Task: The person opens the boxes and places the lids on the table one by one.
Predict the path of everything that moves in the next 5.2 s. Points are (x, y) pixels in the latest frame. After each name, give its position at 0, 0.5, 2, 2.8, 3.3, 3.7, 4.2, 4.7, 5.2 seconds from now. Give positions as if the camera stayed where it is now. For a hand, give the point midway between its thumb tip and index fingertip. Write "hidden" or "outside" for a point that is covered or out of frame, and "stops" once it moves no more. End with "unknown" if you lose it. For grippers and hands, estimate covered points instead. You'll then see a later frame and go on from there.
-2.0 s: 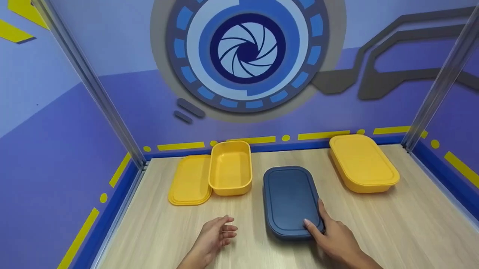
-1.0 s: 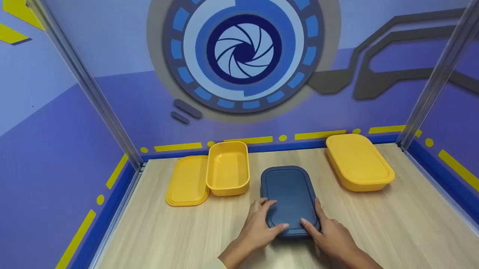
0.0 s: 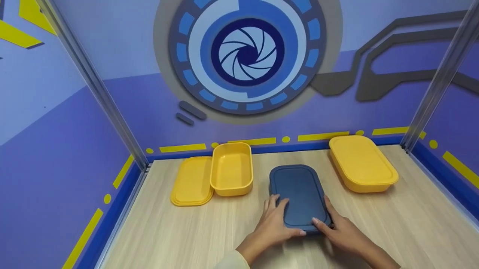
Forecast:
dark blue plastic lid: (299, 197) (315, 192) (325, 188) stops
dark blue plastic box: (299, 203) (314, 198) (323, 194) stops
left hand: (300, 216) (315, 210) (325, 211) (332, 211) (332, 210) (333, 211) (335, 212) stops
right hand: (321, 209) (337, 203) (345, 205) (345, 210) stops

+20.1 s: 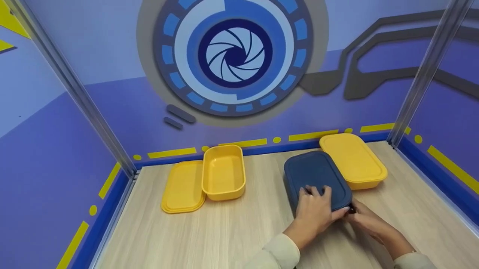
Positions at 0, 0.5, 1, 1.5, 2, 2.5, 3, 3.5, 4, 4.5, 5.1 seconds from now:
dark blue plastic lid: (317, 180) (317, 179) (315, 176) (314, 175) (311, 173) (305, 171) (297, 167) (290, 165) (280, 172) (279, 174) (277, 177)
left hand: (340, 200) (338, 201) (337, 195) (337, 194) (334, 191) (326, 186) (312, 184) (298, 183) (284, 186) (281, 187) (273, 189)

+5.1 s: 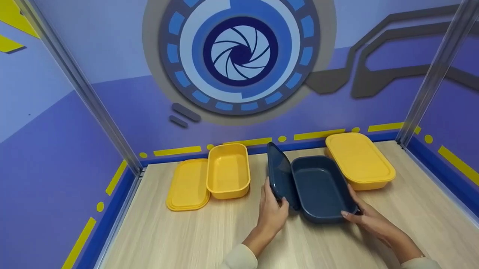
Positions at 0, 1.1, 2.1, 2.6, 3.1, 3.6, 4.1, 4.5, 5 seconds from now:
dark blue plastic lid: (281, 176) (274, 183) (273, 187) (273, 187) (273, 187) (273, 187) (273, 186) (271, 181) (270, 174)
dark blue plastic box: (323, 188) hidden hidden (323, 189) (324, 189) (323, 189) (323, 188) (320, 182) (315, 172)
left hand: (278, 188) (269, 196) (269, 206) (268, 206) (260, 201) (275, 215) (275, 217) (272, 209) (272, 202)

